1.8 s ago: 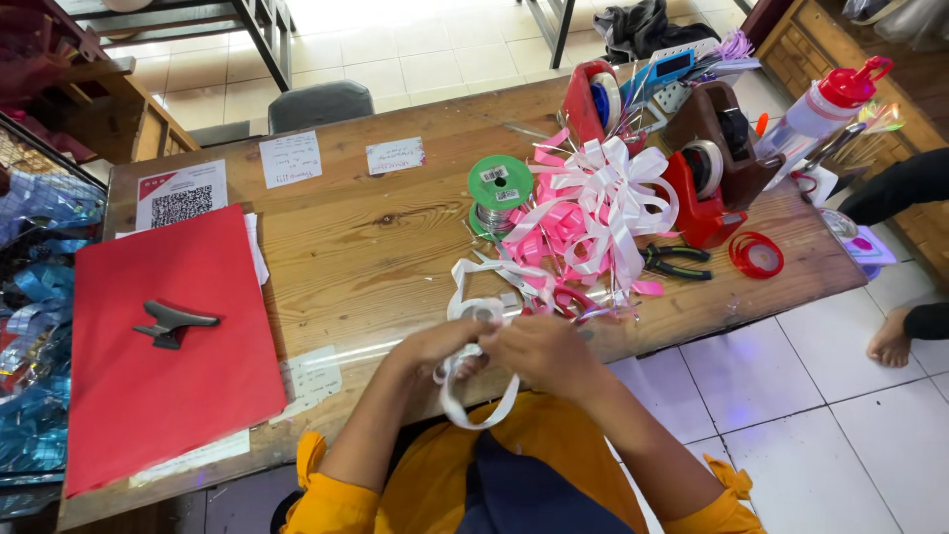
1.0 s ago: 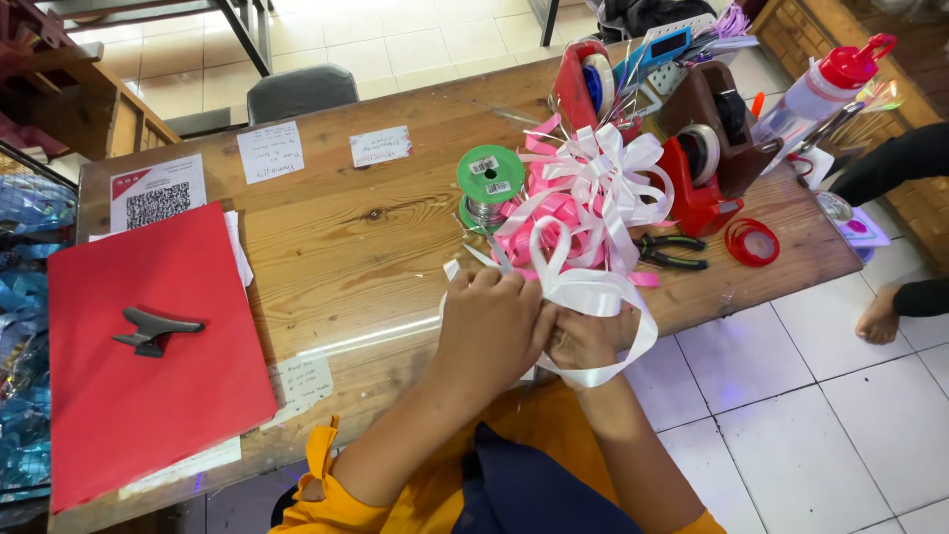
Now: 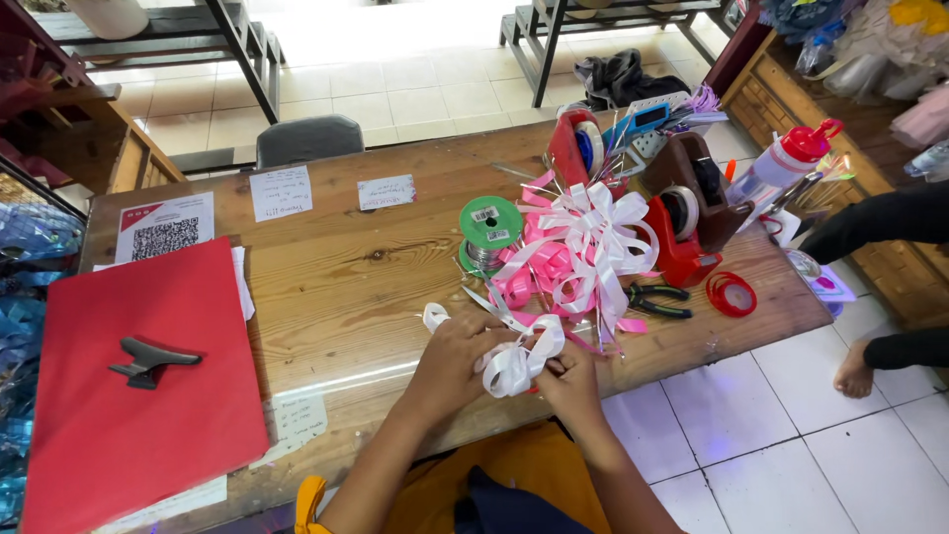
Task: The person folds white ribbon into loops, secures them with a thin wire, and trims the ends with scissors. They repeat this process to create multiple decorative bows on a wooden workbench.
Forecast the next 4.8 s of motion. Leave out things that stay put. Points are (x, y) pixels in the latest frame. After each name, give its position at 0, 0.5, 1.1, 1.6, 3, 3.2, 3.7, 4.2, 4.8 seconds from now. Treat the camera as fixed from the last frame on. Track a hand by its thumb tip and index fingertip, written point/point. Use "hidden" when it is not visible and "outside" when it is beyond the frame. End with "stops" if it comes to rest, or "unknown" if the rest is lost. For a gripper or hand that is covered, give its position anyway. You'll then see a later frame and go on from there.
white ribbon bow: (516, 359) (492, 340) (522, 354) (511, 348) (481, 355) (470, 364) (417, 335) (492, 325) (541, 323)
left hand: (504, 365)/(519, 338) (520, 345)/(522, 357) (504, 335)/(509, 336) (505, 351)/(508, 355) (493, 337)/(479, 356) (468, 321)/(456, 344) (409, 289)/(402, 314) (489, 333)/(475, 343) (427, 387)/(449, 382)
right hand: (523, 363)/(519, 349) (534, 352)/(516, 350) (539, 340)/(533, 337) (524, 338)/(519, 338) (518, 364)/(504, 353) (527, 354)/(524, 352) (615, 321)/(618, 318) (512, 361)/(520, 302) (561, 324)/(563, 311)

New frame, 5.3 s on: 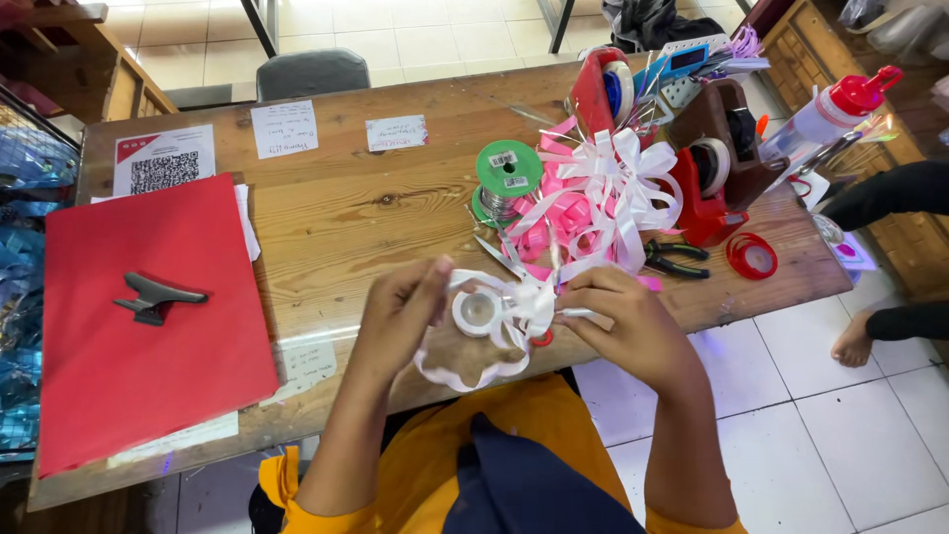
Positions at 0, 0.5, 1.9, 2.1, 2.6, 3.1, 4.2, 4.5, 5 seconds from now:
white ribbon bow: (525, 306) (550, 281) (396, 309) (442, 299) (472, 285) (506, 286) (511, 306) (505, 331) (523, 345)
red-handled scissors: (526, 289) (526, 289) (544, 293) (568, 305) (639, 391) (587, 372) (551, 349) (546, 357) (557, 359)
left hand: (446, 260)/(453, 300) (464, 285)/(461, 271) (384, 305)/(398, 314) (432, 315)/(437, 323) (461, 288)/(467, 278) (491, 293)/(501, 280) (521, 293)/(522, 280) (508, 311)/(522, 298) (536, 324)/(542, 324)
right hand: (562, 318)/(555, 308) (570, 292)/(584, 272) (561, 324)/(566, 292) (563, 346)/(576, 305) (625, 425)/(639, 412) (580, 395)/(570, 390) (534, 373)/(534, 352) (547, 400)/(533, 362) (554, 402)/(541, 353)

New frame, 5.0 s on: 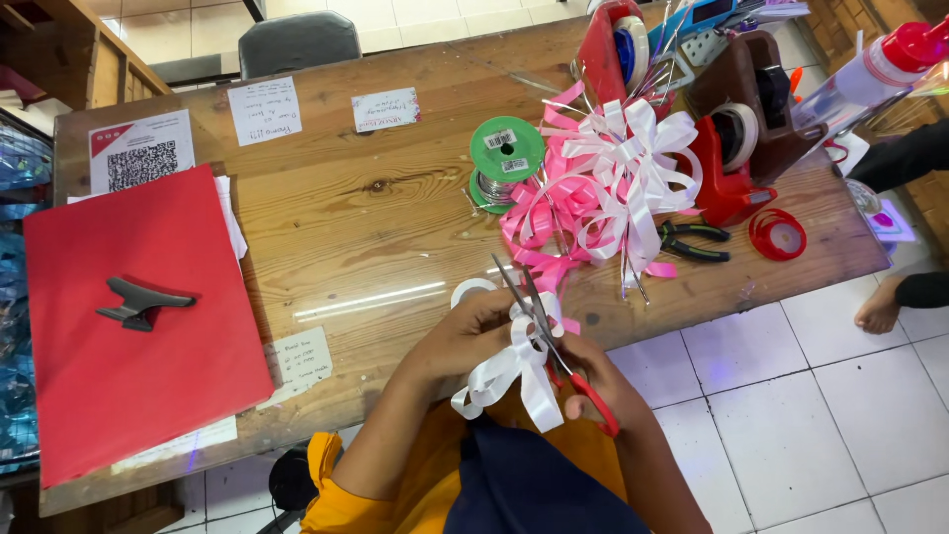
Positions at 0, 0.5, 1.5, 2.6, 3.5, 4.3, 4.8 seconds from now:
white ribbon bow: (522, 353) (466, 292) (475, 297) (501, 283) (660, 143) (648, 159) (648, 159)
red-handled scissors: (560, 360) (568, 337) (644, 313) (564, 274) (572, 282) (571, 252) (567, 248)
white ribbon roll: (473, 295) hidden hidden hidden (484, 302) (472, 305) (443, 299)
left hand: (535, 330)/(542, 329) (461, 294)/(430, 223) (468, 330)/(435, 230) (451, 288)/(462, 247) (508, 322)/(483, 266) (477, 327)/(474, 281) (518, 196)/(488, 115)
right hand: (557, 407)/(544, 351) (568, 387)/(535, 338) (703, 328)/(614, 301) (568, 310)/(580, 286) (635, 183)/(655, 152) (581, 267)/(580, 248) (564, 290)/(569, 271)

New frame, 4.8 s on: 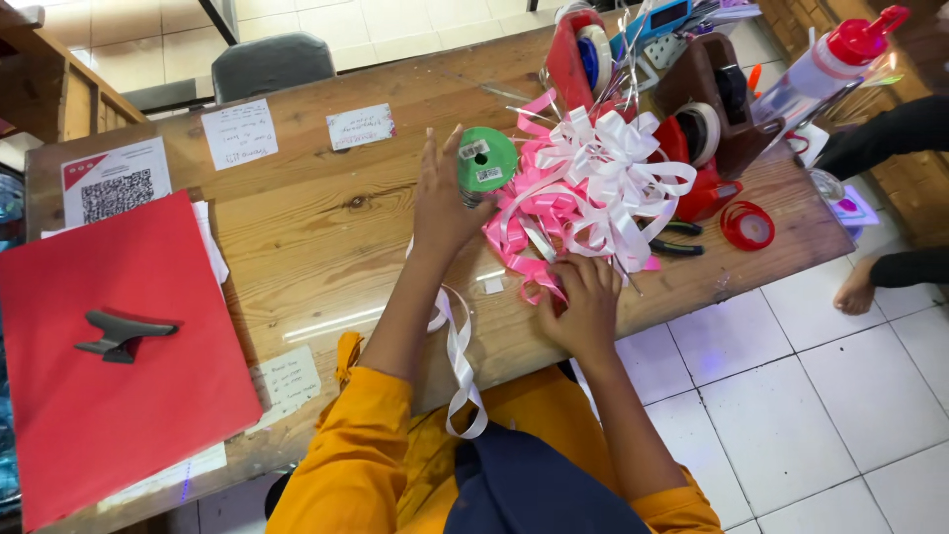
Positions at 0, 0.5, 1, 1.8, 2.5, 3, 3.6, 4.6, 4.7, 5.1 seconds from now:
red-handled scissors: (546, 252) (551, 248) (576, 282) stops
green wire spool: (480, 165) (414, 185) (419, 244) (447, 236) (466, 222) stops
thin silver wire strand: hidden hidden (474, 295) (560, 283) (431, 372) (489, 285) (344, 321) (359, 312) (372, 300) (381, 294)
left hand: (495, 205)/(459, 129) (434, 199)/(376, 132) (444, 261)/(372, 196) (470, 257)/(420, 183) (384, 279)/(443, 310) (518, 198)/(543, 220) (340, 351)/(375, 346) (263, 338)/(276, 316) (255, 323)/(266, 300) (264, 305)/(264, 293)
right hand: (546, 294)/(550, 275) (544, 293)/(544, 268) (482, 303)/(480, 299) (645, 282)/(633, 277) (461, 409)/(463, 399) (488, 312)/(478, 300) (484, 405)/(467, 404) (476, 308)/(478, 302) (479, 298)/(483, 291) (487, 293)/(505, 293)

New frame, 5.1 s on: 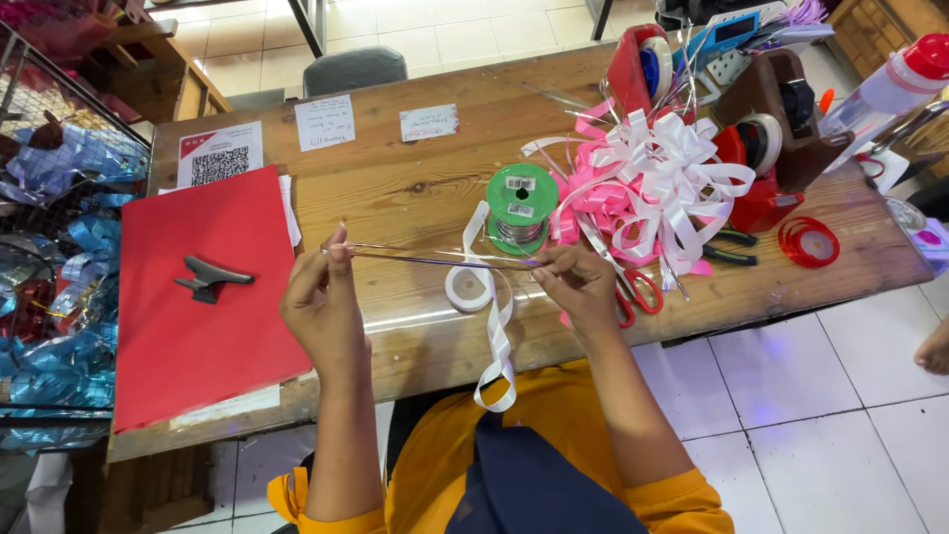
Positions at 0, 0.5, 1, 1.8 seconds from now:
thin silver wire strand: (437, 257) (450, 259) (491, 274) (572, 270)
left hand: (340, 244)/(341, 236) (354, 254)/(356, 243) (446, 256)/(438, 244) (586, 275)/(586, 270)
right hand: (533, 274)/(550, 276) (539, 271)/(560, 259) (560, 282)/(557, 278) (564, 298)/(563, 294)

